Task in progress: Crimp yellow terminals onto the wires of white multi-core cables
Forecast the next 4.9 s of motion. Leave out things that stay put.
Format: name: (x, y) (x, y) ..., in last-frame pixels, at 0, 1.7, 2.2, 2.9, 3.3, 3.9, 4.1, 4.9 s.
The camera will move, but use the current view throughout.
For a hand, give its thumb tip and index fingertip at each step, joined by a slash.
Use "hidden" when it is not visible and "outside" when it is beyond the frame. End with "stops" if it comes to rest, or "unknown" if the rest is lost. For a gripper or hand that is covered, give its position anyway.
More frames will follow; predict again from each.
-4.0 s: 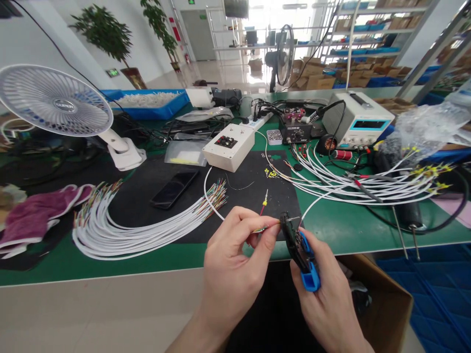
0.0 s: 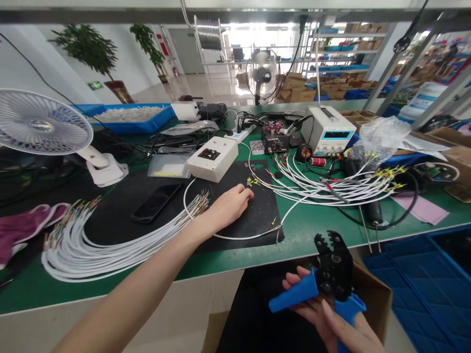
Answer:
blue-handled crimping pliers: (331, 282) hidden hidden (302, 279) (302, 266) (314, 228) (309, 224) (310, 221)
yellow pin terminal: hidden (284, 257) (288, 259) hidden hidden (305, 196) (298, 192) (303, 186)
left hand: (247, 199)/(254, 198) (279, 259)/(282, 261) (281, 259)/(285, 259) (266, 239)/(268, 238) (262, 239)/(265, 238) (272, 230)/(275, 230) (270, 228)/(274, 230) (277, 244)/(276, 244)

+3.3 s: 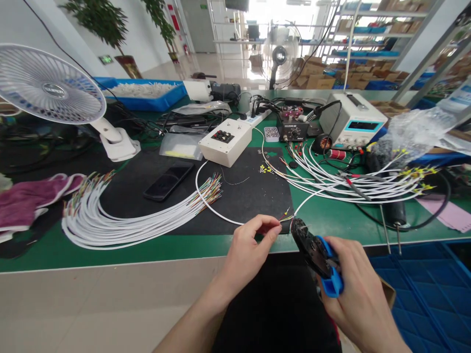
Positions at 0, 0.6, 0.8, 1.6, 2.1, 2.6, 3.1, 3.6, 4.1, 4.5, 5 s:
blue-handled crimping pliers: (319, 259) (335, 222) (330, 218) (334, 214) (320, 230) (312, 233) (298, 245) (288, 248) (288, 248) (291, 239) (304, 248)
white multi-core cable: (202, 196) (202, 197) (202, 197) (205, 200) (190, 197) (186, 199) (188, 198) (192, 195) (192, 195) (186, 197) (181, 197)
yellow pin terminal: hidden hidden hidden (296, 222) (272, 187) (274, 184) (261, 191) (251, 197) (253, 199) (255, 196) (264, 195)
yellow pin terminal: hidden (328, 188) (320, 183) (329, 176) (310, 196) (298, 200) (282, 211) (271, 215) (270, 216) (276, 214) (287, 214)
left hand: (279, 228)/(281, 227) (287, 220)/(290, 221) (287, 217)/(291, 220) (297, 234)/(295, 234) (280, 212)/(285, 207) (282, 210)/(289, 204) (271, 217)/(276, 212) (260, 223)/(265, 220) (260, 224)/(267, 221) (265, 223)/(271, 220) (277, 227)/(284, 220)
right hand: (325, 271)/(320, 243) (316, 230)/(318, 225) (314, 228)/(324, 222) (300, 235)/(303, 231) (303, 244)/(300, 242) (297, 246)/(294, 241) (287, 253)/(297, 230) (286, 265)/(288, 231) (288, 262)/(285, 233) (285, 246)/(283, 237) (290, 258)/(287, 236)

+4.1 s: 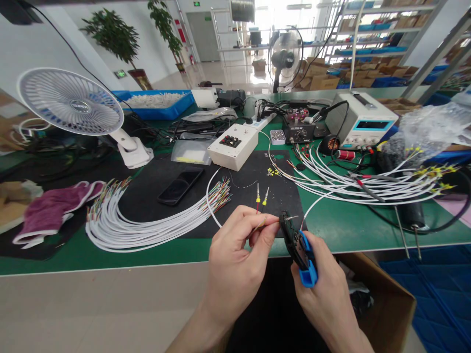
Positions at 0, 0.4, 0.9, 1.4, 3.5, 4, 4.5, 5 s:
blue-handled crimping pliers: (300, 251) (303, 242) (317, 251) (380, 259) hidden hidden (370, 294) (372, 247)
white multi-core cable: (208, 199) (201, 202) (198, 203) (210, 205) (213, 211) (213, 211) (212, 208) (215, 206)
yellow pin terminal: (265, 202) (267, 200) (277, 198) hidden hidden hidden hidden hidden
yellow pin terminal: (280, 219) (286, 217) (298, 217) hidden hidden hidden hidden hidden
yellow pin terminal: hidden hidden hidden hidden (317, 250) (323, 251) (364, 244) (369, 199)
left hand: (273, 226)/(279, 223) (278, 226)/(284, 223) (290, 230)/(297, 223) (300, 213)/(300, 210) (315, 251)/(316, 250) (321, 250)/(321, 247) (299, 227)/(298, 224) (302, 223)/(303, 222)
right hand: (300, 265)/(297, 235) (296, 249)/(294, 240) (303, 261)/(299, 239) (363, 267)/(344, 241) unknown

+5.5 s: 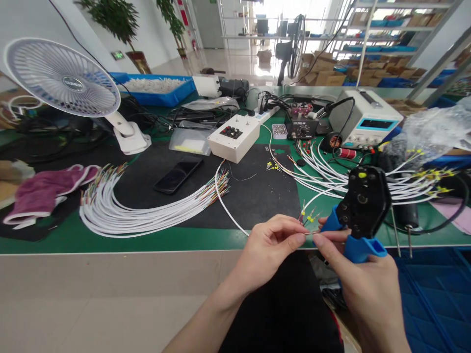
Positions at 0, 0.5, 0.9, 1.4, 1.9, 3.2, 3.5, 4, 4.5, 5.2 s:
blue-handled crimping pliers: (361, 218) (358, 218) (342, 231) (332, 237) (327, 235) (303, 241) stops
white multi-core cable: (219, 198) (219, 199) (206, 195) (204, 191) (205, 191) (213, 185) stops
yellow pin terminal: hidden hidden (282, 182) (287, 182) (292, 182) (273, 194) (271, 196) (272, 197) stops
yellow pin terminal: hidden hidden (288, 184) (291, 186) (295, 188) (279, 200) (277, 202) (278, 203) stops
yellow pin terminal: (362, 175) (362, 176) (338, 189) (321, 199) (314, 200) (286, 210) stops
left hand: (308, 238)/(311, 236) (311, 237)/(313, 234) (292, 208)/(295, 201) (301, 210)/(308, 202) (296, 208)/(302, 201) (280, 217)/(286, 211) (281, 218)/(285, 213) (281, 217)/(284, 215) stops
right hand: (317, 239)/(321, 239) (314, 238)/(317, 233) (315, 245)/(314, 252) (307, 250)/(306, 247) (306, 246)/(306, 258) (300, 255)/(307, 218) (300, 255)/(306, 218) (301, 256)/(305, 219) (301, 254)/(304, 219) (300, 252)/(299, 229)

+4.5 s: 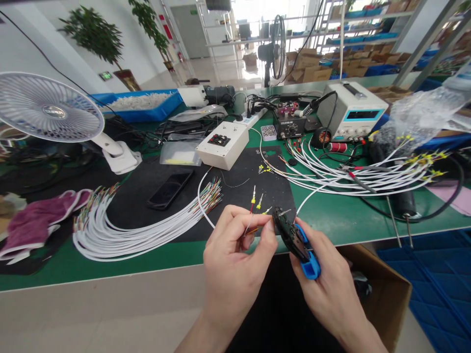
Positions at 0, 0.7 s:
right hand: (297, 258)/(296, 221) (297, 255)/(293, 232)

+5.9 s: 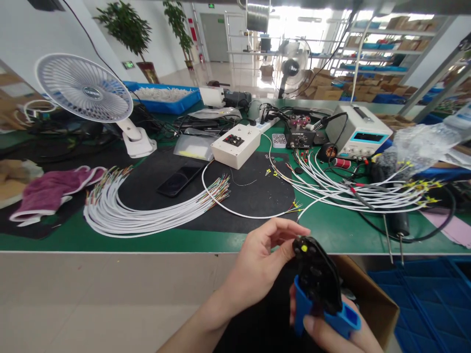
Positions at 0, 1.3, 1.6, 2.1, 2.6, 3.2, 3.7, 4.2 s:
blue-handled crimping pliers: (321, 289) (338, 219) (333, 219) (333, 221) (324, 227) (303, 238) stops
white multi-core cable: (209, 194) (216, 187) (222, 186) (221, 187) (221, 187) (222, 183) stops
yellow pin terminal: (304, 248) (333, 188) (326, 189) (326, 191) (314, 196) (290, 207) stops
left hand: (303, 241)/(304, 237) (297, 198)/(296, 199) (309, 190)/(313, 187) (312, 196)/(317, 194) (309, 199)/(313, 198) (288, 210)/(294, 208) (289, 213)/(296, 209) (291, 212)/(296, 216)
right hand: (306, 309)/(296, 286) (321, 232)/(319, 230) (319, 232)/(317, 230) (318, 234)/(317, 234) (313, 239)/(312, 228) (305, 254)/(308, 228) stops

